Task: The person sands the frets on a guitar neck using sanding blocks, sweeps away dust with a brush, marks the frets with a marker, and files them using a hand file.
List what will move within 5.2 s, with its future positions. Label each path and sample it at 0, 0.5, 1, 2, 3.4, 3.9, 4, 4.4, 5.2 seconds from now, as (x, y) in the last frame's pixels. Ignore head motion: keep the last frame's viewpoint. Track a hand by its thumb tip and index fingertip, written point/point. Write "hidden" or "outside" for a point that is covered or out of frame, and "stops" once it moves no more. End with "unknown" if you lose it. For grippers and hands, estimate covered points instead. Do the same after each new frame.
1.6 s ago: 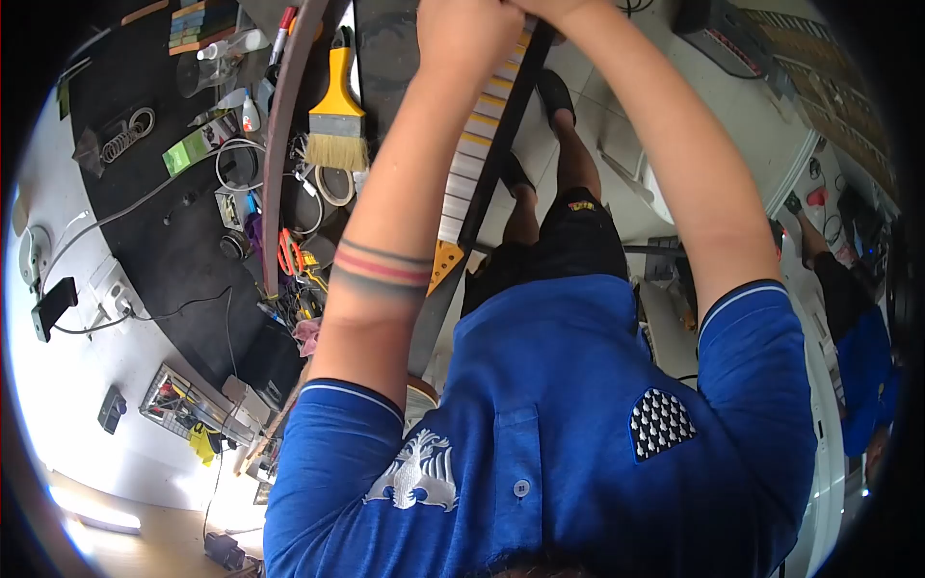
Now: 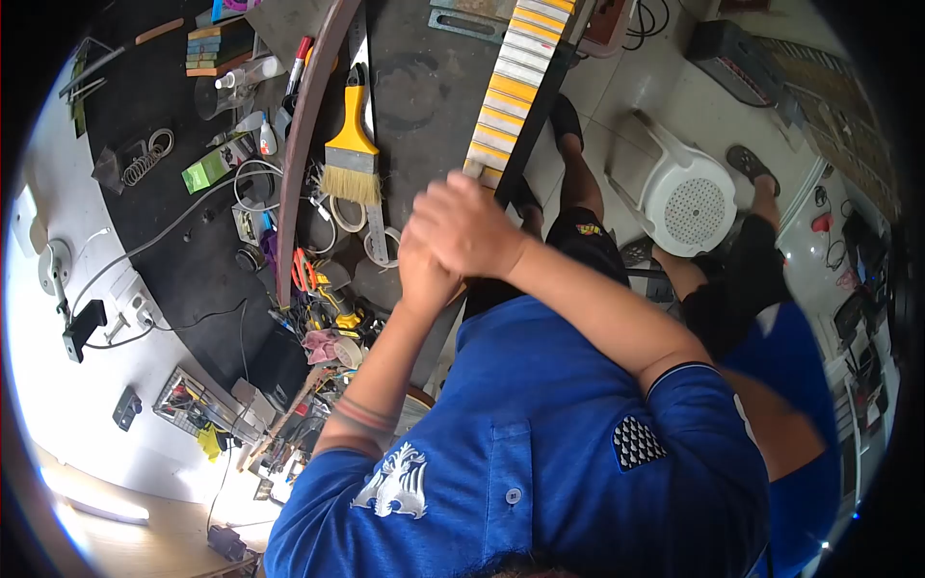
left hand: (474, 228)/(465, 201) (492, 151)/(477, 138) unknown
right hand: (428, 227)/(438, 218) (448, 130)/(457, 120) unknown

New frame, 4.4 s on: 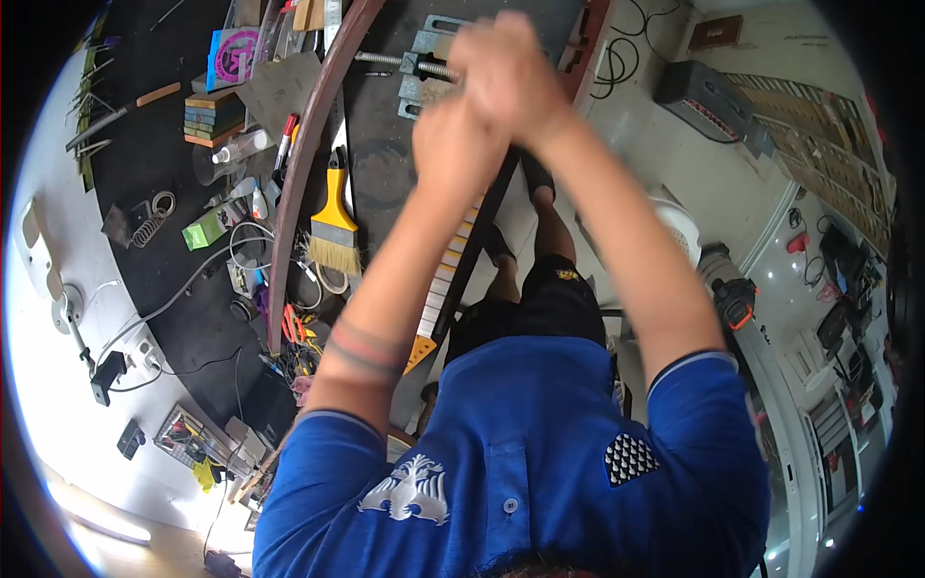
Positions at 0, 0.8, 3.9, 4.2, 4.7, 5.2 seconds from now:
metal sanding beam: hidden hidden hidden (419, 335) (349, 413) (378, 445)
left hand: (493, 125)/(478, 129) (487, 114)/(471, 116) (487, 195)/(468, 200) (423, 374)/(415, 371) (324, 403)/(354, 384) (336, 424)/(376, 420)
right hand: (467, 82)/(469, 82) (456, 73)/(460, 75) (460, 183)/(465, 178) (403, 387)/(392, 383) (442, 323)/(416, 317) (341, 426)/(348, 392)

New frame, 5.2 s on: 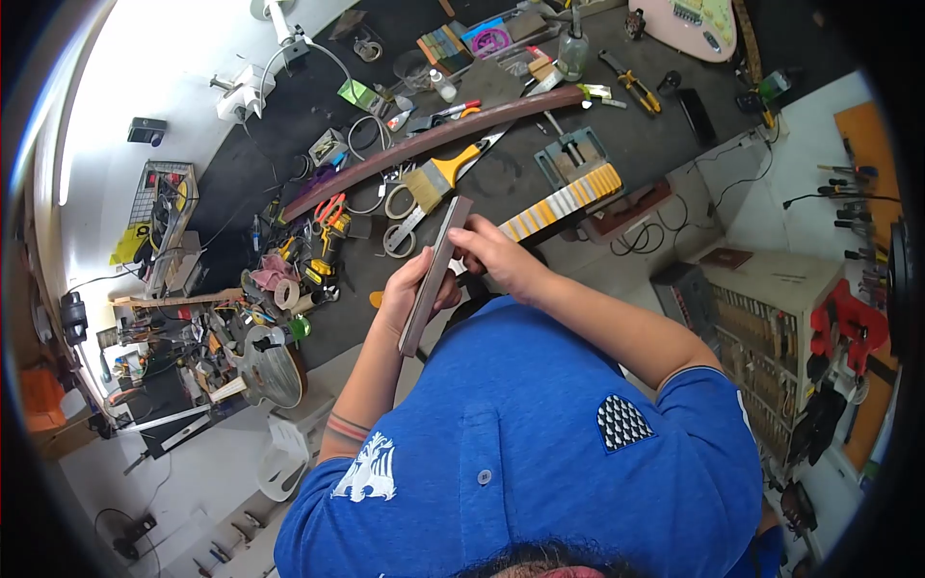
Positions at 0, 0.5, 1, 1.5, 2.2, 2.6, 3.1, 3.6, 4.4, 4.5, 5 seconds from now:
metal sanding beam: (435, 276) (456, 249) (675, 255) hidden hidden hidden hidden hidden hidden hidden hidden
left hand: (421, 244)/(457, 256) (449, 221)/(471, 223) (682, 262)/(695, 228) (684, 233)/(678, 216) (832, 202)/(815, 167) (744, 220)/(731, 202) (721, 222)/(708, 204) (620, 268)/(608, 256) (563, 224)/(562, 209) (565, 225)/(564, 208) (524, 207)/(517, 199)
right hand: (454, 234)/(447, 233) (501, 271)/(491, 267) (659, 288)/(649, 269) unknown

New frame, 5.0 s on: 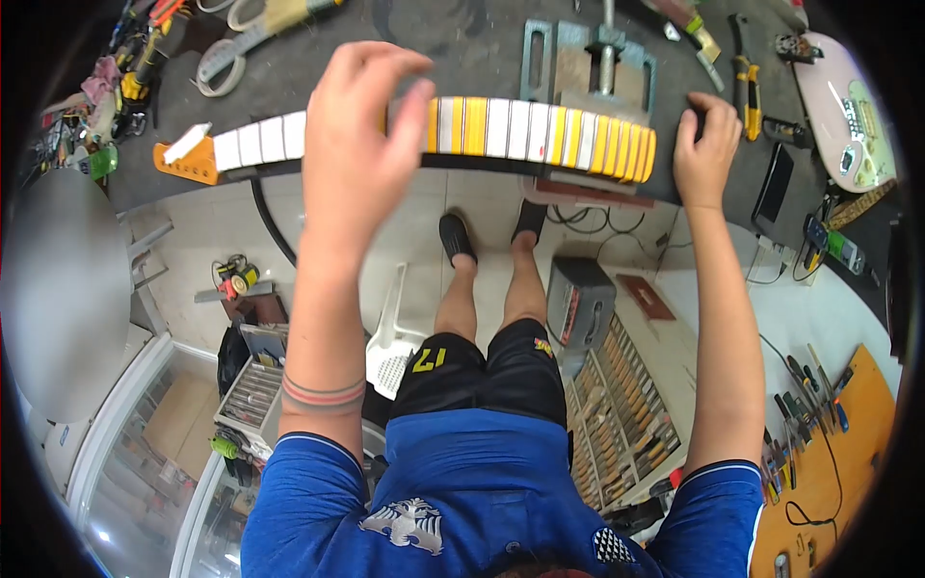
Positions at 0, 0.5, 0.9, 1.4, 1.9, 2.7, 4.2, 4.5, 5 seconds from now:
yellow paintbrush: (293, 9) outside (196, 37) (617, 229) (574, 162) (197, 177) (680, 207) (656, 175) (184, 156)
left hand: (428, 94)/(423, 68) outside (179, 32)/(180, 14) (582, 263)/(586, 233) (582, 222)/(600, 186) (155, 184)/(162, 175) (755, 271)/(751, 228) (760, 238)/(732, 220) (119, 218)/(133, 219)

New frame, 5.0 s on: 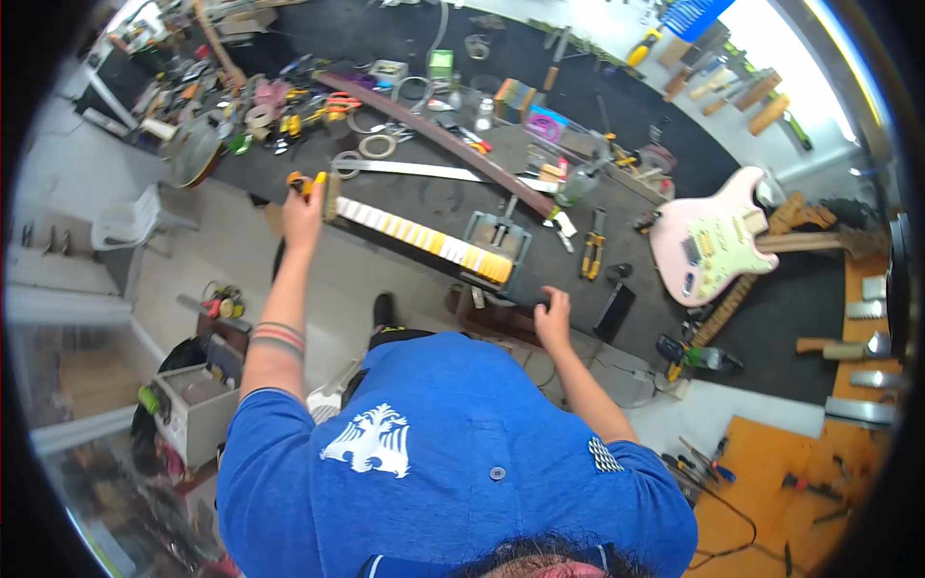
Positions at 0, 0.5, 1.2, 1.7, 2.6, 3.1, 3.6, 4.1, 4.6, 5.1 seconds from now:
yellow paintbrush: (319, 191) (339, 189) (385, 153) stops
red marker with white barrel: hidden (469, 136) (469, 136) (469, 136) (445, 206) (441, 221) (455, 244) (461, 265) (461, 265) (461, 290)
red marker cap: hidden (483, 143) (483, 143) (480, 163) (472, 214) (526, 250) (561, 275) stops
left hand: (321, 188)/(313, 193) (338, 159)/(336, 155) (398, 160)/(409, 145) (374, 230)/(379, 221) (466, 185)/(467, 193) (459, 207)/(464, 218) (492, 244)/(492, 239) (512, 260)/(512, 253) (513, 261)/(515, 254) (506, 275)/(514, 268)
right hand: (542, 307)/(546, 290) (511, 344)/(509, 326) (514, 241)/(510, 233) (490, 137)/(492, 138) (473, 204)/(480, 203) (546, 273)/(551, 279) (556, 266)/(563, 267) stops

